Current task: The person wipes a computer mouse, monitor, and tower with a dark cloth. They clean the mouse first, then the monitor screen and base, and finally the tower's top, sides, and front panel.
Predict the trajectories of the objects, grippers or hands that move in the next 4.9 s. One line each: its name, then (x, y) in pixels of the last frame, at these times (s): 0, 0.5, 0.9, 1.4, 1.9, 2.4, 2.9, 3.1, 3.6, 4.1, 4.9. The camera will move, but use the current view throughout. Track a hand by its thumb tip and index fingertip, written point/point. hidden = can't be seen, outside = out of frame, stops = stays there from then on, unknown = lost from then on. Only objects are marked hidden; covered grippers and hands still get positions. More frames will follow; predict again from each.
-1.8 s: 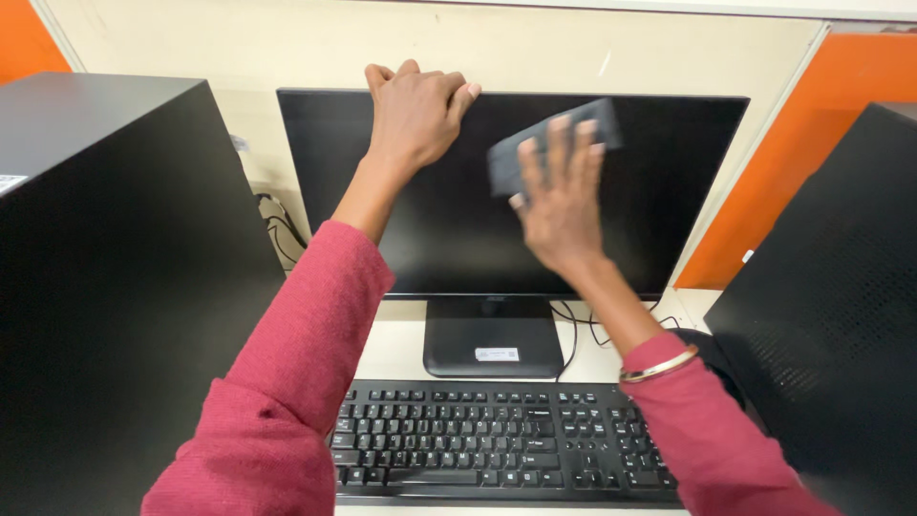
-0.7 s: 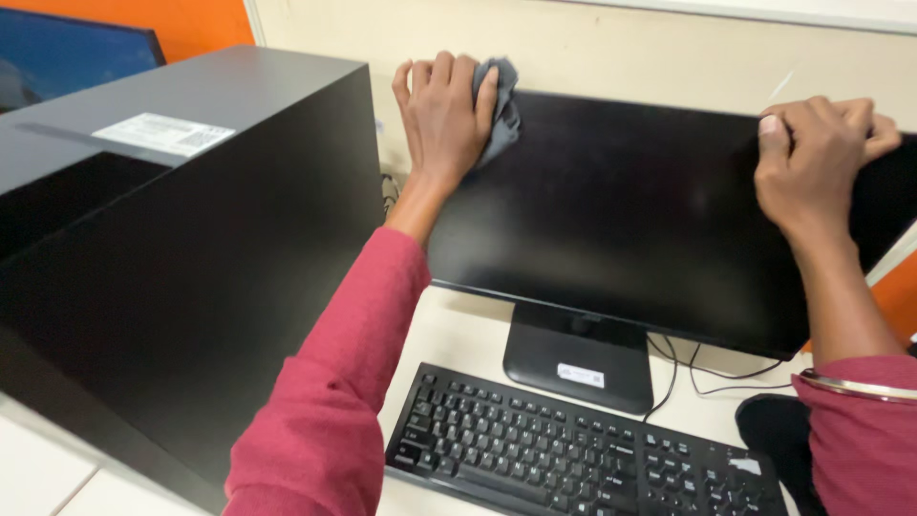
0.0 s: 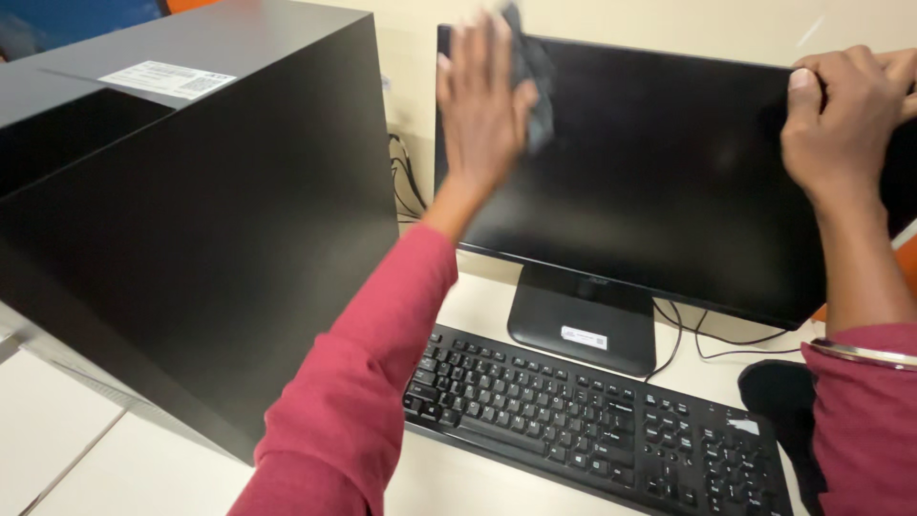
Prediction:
dark grey cloth: (527, 83) (471, 119) (582, 61) (598, 215) (613, 117) (540, 54) (466, 169) (465, 230) (575, 192) (632, 54) (736, 157)
left hand: (534, 91)/(508, 36) (471, 102)/(431, 74) (608, 10)/(593, 27) (587, 241)/(612, 184) (615, 156)/(640, 109) (549, 5)/outside (460, 139)/(449, 134) (454, 191)/(440, 187) (561, 219)/(569, 156) (628, 66)/outside (694, 195)/(737, 159)
right hand: (818, 93)/(808, 95) (844, 80)/(829, 83) (849, 89)/(835, 88) (846, 94)/(832, 90) (848, 86)/(835, 85) (847, 69)/(829, 83) (845, 80)/(826, 82) (844, 83)/(825, 79) (834, 89)/(819, 90) (849, 75)/(826, 86) (854, 50)/(824, 62)

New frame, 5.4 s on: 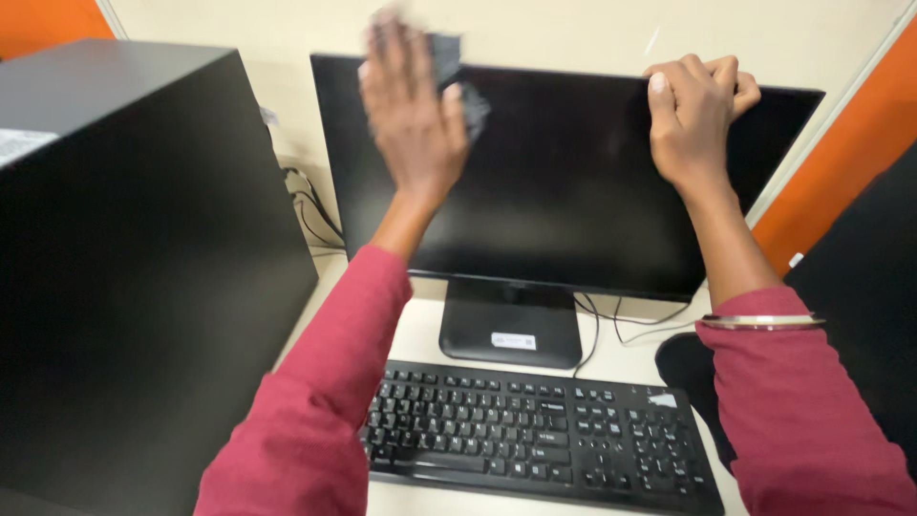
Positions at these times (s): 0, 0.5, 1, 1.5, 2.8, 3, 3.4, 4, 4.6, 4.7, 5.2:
dark grey cloth: (447, 86) (408, 224) (496, 297) (692, 304) (576, 332) (569, 330) (562, 307) (499, 324) (461, 303) (456, 314) (563, 327)
left hand: (458, 95)/(420, 35) (412, 240)/(420, 205) (491, 307)/(502, 288) (356, 251)/(350, 242) (428, 293)/(404, 285) (465, 329)/(441, 298) (467, 329)/(443, 294) (450, 322)/(438, 299) (433, 330)/(423, 297) stops
right hand: (661, 80)/(645, 89) (647, 95)/(636, 90) (527, 305)/(545, 266) (688, 299)/(705, 278) (522, 352)/(542, 328) (522, 341)/(547, 313) (543, 310)/(547, 302) (488, 370)/(471, 337) (457, 311)/(457, 309) (456, 331)/(444, 322) (550, 338)/(540, 319)

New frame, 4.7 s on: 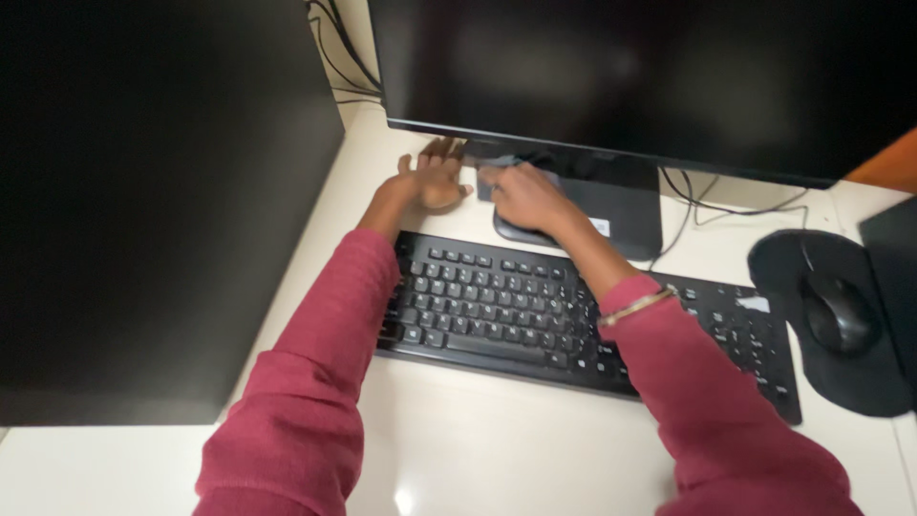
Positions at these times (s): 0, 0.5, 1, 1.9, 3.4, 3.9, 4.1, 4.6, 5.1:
dark grey cloth: (502, 172) (638, 193) (640, 167) hidden (577, 227) (655, 255) (671, 289) (387, 149) outside
left hand: (469, 189)/(457, 147) (467, 185)/(456, 140) (469, 184)/(457, 138) (469, 183)/(457, 137) (471, 207)/(455, 174) (434, 400)/(412, 268) (432, 383)/(402, 264) unknown
right hand: (502, 194)/(486, 181) (620, 206)/(609, 181) (609, 182)/(609, 182) (499, 144)/(503, 143) (587, 254)/(593, 229) (679, 240)/(683, 221) (673, 258)/(685, 242) (381, 124)/(391, 43) outside

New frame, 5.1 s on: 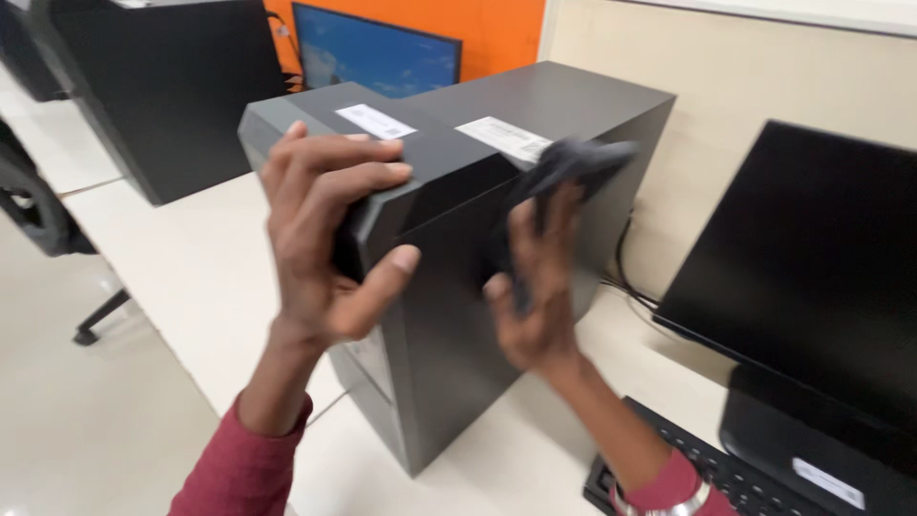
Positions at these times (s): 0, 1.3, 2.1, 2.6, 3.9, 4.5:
dark grey cloth: (556, 193) (659, 155) (493, 319) (458, 302) (595, 202) (663, 166)
left hand: (423, 259)/(409, 181) (429, 223)/(423, 176) (425, 233)/(424, 177) (363, 246)/(424, 179) (415, 249)/(408, 195) (446, 252)/(430, 194)
right hand: (497, 270)/(535, 197) (649, 136)/(670, 118) (473, 381)/(478, 305) (419, 404)/(422, 327) (560, 247)/(602, 206) (634, 187)/(663, 160)

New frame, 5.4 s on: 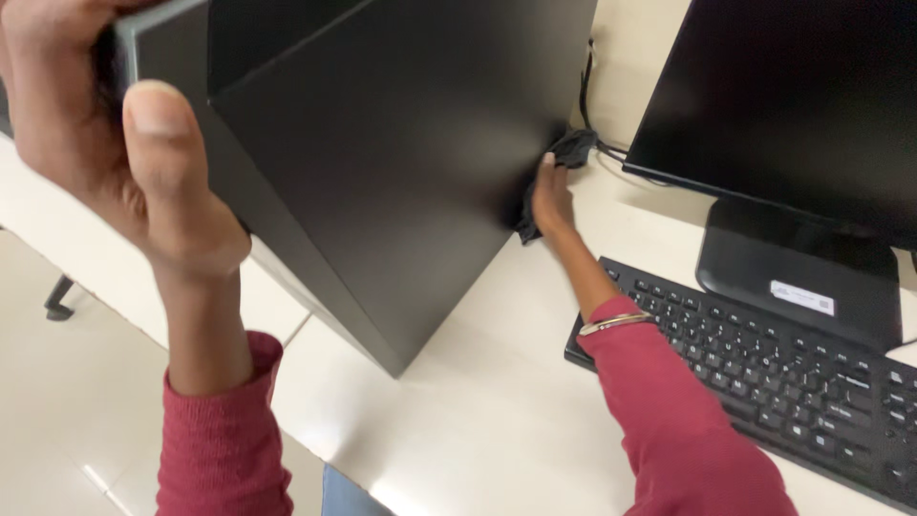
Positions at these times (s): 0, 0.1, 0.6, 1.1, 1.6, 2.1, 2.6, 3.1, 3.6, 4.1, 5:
dark grey cloth: (552, 175) (547, 187) (405, 263) (466, 255) (340, 81) outside outside outside outside outside outside
left hand: (168, 120)/(153, 33) (182, 101)/(160, 34) (183, 48)/(183, 97) (215, 53)/(199, 83) (22, 110)/outside outside (14, 61)/outside outside (15, 86)/outside (13, 75)/outside outside
right hand: (551, 152)/(559, 156) (542, 172)/(551, 178) (362, 307)/(420, 245) (435, 268)/(476, 243) (318, 212)/(338, 80) outside outside outside outside outside outside

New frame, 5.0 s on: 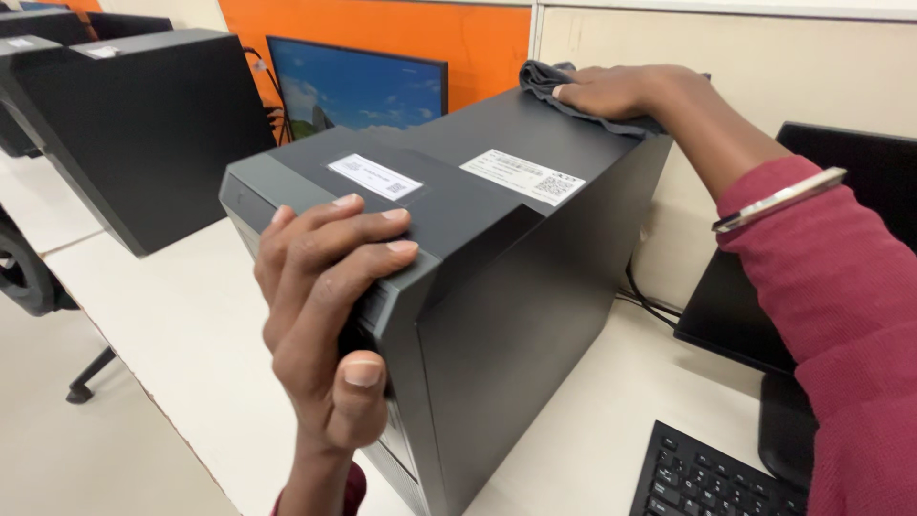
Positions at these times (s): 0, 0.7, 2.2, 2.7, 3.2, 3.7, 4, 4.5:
dark grey cloth: (580, 97) (544, 175) (590, 98) (461, 148) (509, 169) (547, 192) (554, 189) (616, 278)
left hand: (356, 346)/(408, 256) (389, 360)/(431, 260) (349, 358)/(412, 257) (370, 355)/(423, 255) (400, 333)/(433, 254) (401, 330)/(437, 257) (394, 331)/(432, 255) (392, 326)/(424, 248)
right hand: (561, 94)/(573, 82) (500, 177)/(473, 148) (562, 93)/(569, 82) (441, 145)/(405, 131) (483, 169)/(434, 141) (518, 164)/(488, 136) (583, 195)/(584, 147) (655, 251)/(665, 190)

